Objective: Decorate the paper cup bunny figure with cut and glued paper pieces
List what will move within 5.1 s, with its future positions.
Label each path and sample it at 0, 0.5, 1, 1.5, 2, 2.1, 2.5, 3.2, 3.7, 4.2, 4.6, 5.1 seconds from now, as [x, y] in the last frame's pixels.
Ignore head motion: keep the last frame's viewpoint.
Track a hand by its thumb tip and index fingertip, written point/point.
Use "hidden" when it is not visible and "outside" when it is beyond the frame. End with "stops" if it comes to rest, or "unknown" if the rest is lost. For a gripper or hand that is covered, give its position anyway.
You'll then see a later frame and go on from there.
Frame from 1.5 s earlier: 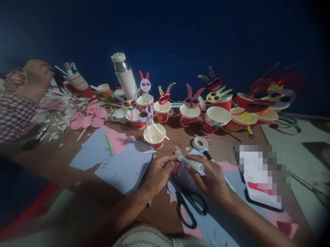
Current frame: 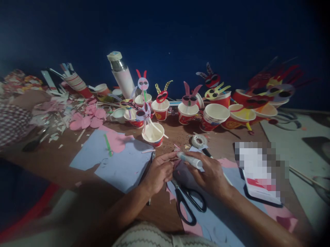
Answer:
white glue stick: [190, 161] [189, 162] [195, 159] [198, 157] [193, 163] [193, 164] [192, 164] [197, 160] [193, 162] [207, 155] [195, 162] [192, 161]
left hand: [177, 164]/[180, 154] [176, 159]/[179, 152] [180, 159]/[181, 156] [175, 157]/[178, 159] [177, 159]/[181, 162] [177, 159]/[181, 163] [178, 161]/[181, 165] [176, 158]/[177, 162] [178, 162]/[182, 159] [176, 158]/[178, 160] [177, 157]/[180, 160] [179, 160]/[184, 157]
right hand: [190, 165]/[185, 155] [189, 165]/[184, 156] [192, 161]/[189, 158] [191, 158]/[189, 159] [185, 164]/[181, 165] [186, 165]/[182, 165] [186, 165]/[182, 165] [188, 158]/[183, 160] [185, 161]/[182, 165] [197, 154]/[192, 152] [191, 164]/[191, 164] [189, 163]/[189, 163]

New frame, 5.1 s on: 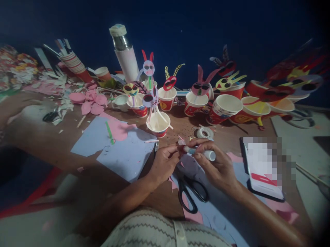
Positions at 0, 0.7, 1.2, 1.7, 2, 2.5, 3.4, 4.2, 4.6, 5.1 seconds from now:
white glue stick: [200, 153] [201, 153] [201, 152] [202, 150] [201, 152] [202, 151] [201, 152] [203, 151] [200, 144] [186, 155]
left hand: [184, 151]/[189, 148] [183, 152]/[188, 150] [187, 155]/[190, 151] [185, 154]/[189, 152] [185, 155]/[189, 148] [186, 161]/[192, 151] [188, 159]/[192, 153] [182, 150]/[182, 149] [180, 149]/[179, 149] [179, 150]/[180, 150]
right hand: [196, 155]/[197, 154] [197, 153]/[198, 153] [197, 153]/[198, 153] [198, 150]/[199, 152] [196, 152]/[197, 153] [197, 150]/[198, 152] [196, 152]/[197, 154] [201, 149]/[201, 151] [202, 144]/[201, 144] [186, 168]/[183, 143]

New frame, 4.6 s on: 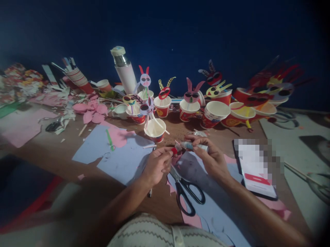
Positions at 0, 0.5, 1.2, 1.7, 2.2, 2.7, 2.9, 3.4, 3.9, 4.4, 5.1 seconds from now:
white glue stick: [193, 147] [181, 158] [165, 157] [172, 156] [188, 160] [185, 162] [184, 162] [183, 161] [182, 162] [197, 141] [187, 127]
translucent glue stick cap: [178, 147] hidden hidden [184, 145] [189, 142] [186, 145] [185, 147] [185, 146] [184, 149] [187, 142] [189, 125]
small red paper circle: [174, 150] [174, 152] [168, 161] [175, 162] [182, 164] [189, 165] [189, 165] [188, 164] [188, 164] [159, 157] [168, 161]
left hand: [175, 152]/[175, 153] [174, 153]/[175, 153] [166, 161]/[171, 161] [175, 166]/[183, 165] [187, 167]/[194, 169] [186, 164]/[193, 168] [186, 164]/[192, 168] [186, 163]/[192, 167] [186, 163]/[193, 167] [159, 155]/[161, 158] [168, 162]/[168, 167]
right hand: [194, 147]/[193, 147] [181, 170]/[177, 147] [177, 148]/[182, 147] [186, 147]/[185, 149] [192, 143]/[185, 145] [190, 146]/[185, 149] [188, 148]/[183, 148] [188, 148]/[182, 145] [187, 150]/[183, 146] [192, 139]/[190, 133] [176, 165]/[168, 163]

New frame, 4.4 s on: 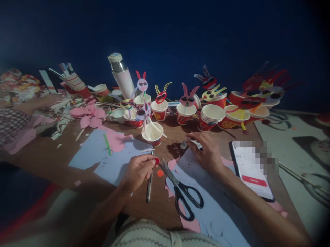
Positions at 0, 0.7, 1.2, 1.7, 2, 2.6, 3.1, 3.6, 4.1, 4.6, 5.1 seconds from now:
white glue stick: [194, 145] [180, 133] stops
translucent glue stick cap: [184, 145] [185, 129] stops
small red paper circle: [156, 161] [166, 165] [174, 151] hidden hidden hidden hidden hidden hidden hidden hidden
paper cup with lavender striped-eared bunny: [153, 134] [153, 134] [153, 134] [153, 134] [152, 134] [155, 132] [156, 132] stops
left hand: [156, 160]/[159, 163] [165, 167]/[165, 171] [168, 157]/[171, 154] [171, 146]/[167, 139] [172, 142]/[168, 135] [172, 142]/[170, 137] [173, 144]/[170, 140] [173, 143]/[171, 140] [174, 141]/[172, 138] [175, 140]/[172, 139] [174, 150]/[171, 147]
right hand: [189, 142]/[187, 137] [173, 169]/[166, 168] [183, 154]/[178, 152] [180, 140]/[178, 132] [184, 138]/[178, 132] [180, 133]/[177, 128] [175, 138]/[170, 137] [173, 137]/[171, 135] stops

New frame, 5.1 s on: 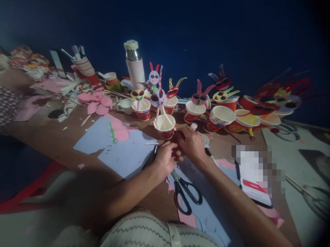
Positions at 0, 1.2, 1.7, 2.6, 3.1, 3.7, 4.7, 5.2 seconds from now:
small orange paper circle: hidden [162, 168] [162, 168] [162, 168] [168, 159] [176, 149] [173, 143] [173, 142]
left hand: [180, 145]/[177, 142] [167, 135]/[161, 113] [166, 130]/[157, 108] [163, 129]/[153, 111] [145, 142]/[148, 139] [176, 149]/[181, 151] [172, 141]/[175, 148] [172, 140]/[174, 143]
right hand: [179, 133]/[177, 131] [179, 133]/[176, 130] [179, 133]/[177, 126] [168, 146]/[163, 145] [162, 165]/[161, 164] [178, 145]/[180, 147] [192, 133]/[199, 122] [192, 134]/[193, 129]

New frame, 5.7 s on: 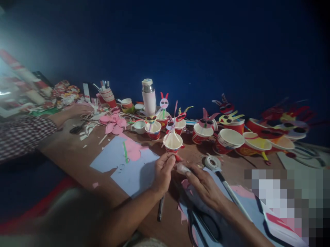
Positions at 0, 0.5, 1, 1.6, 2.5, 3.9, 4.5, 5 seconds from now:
white glue stick: [186, 171] [180, 182] [185, 178] [188, 169] [192, 169] stops
translucent glue stick cap: [180, 167] [175, 169] [170, 171] hidden hidden hidden hidden hidden
small orange paper circle: [177, 157] [174, 150] [167, 149] [180, 161] [182, 163] hidden [182, 164] [183, 163]
left hand: [175, 157]/[179, 159] [169, 147]/[171, 151] [168, 150]/[170, 155] [177, 162]/[181, 160] [179, 168]/[187, 164] unknown
right hand: [187, 173]/[178, 168] [178, 187]/[176, 186] [185, 182]/[180, 178] [188, 173]/[185, 165] [191, 169]/[184, 165] [190, 170]/[183, 166] [191, 170]/[184, 167] [191, 170]/[185, 170]

